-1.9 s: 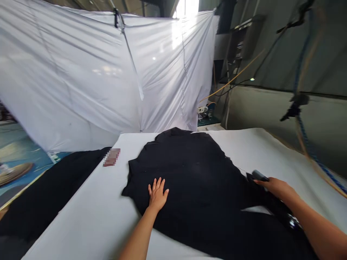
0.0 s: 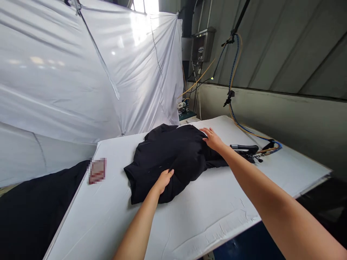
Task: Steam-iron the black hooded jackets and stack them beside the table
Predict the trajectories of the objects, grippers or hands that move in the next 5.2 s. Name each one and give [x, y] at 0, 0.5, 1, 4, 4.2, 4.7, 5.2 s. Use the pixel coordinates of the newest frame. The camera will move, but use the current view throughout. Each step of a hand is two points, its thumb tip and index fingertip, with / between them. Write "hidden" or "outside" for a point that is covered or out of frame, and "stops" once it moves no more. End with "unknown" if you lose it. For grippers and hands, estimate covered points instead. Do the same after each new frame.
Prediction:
black hooded jacket: [171, 159] [178, 160] [184, 158] [179, 164] [180, 164] [176, 164] [179, 163]
left hand: [174, 169]/[177, 171] [177, 181]/[172, 167] [176, 177]/[175, 163] [154, 147]/[153, 140] [161, 149]/[166, 147] [196, 166]/[194, 157] [201, 174]/[196, 162]
right hand: [205, 137]/[200, 130] [193, 166]/[195, 163] [193, 144]/[196, 137] unknown

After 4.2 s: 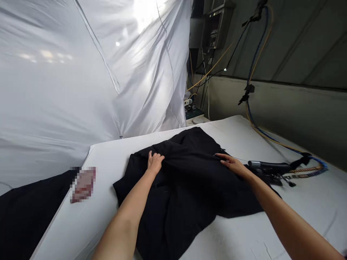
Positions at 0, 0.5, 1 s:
black hooded jacket: [182, 184] [175, 185] [179, 182]
left hand: [158, 160]/[165, 157] [202, 190]/[200, 175] [208, 199]/[203, 180]
right hand: [218, 162]/[214, 155] [236, 197]/[226, 181] [250, 185]/[240, 175]

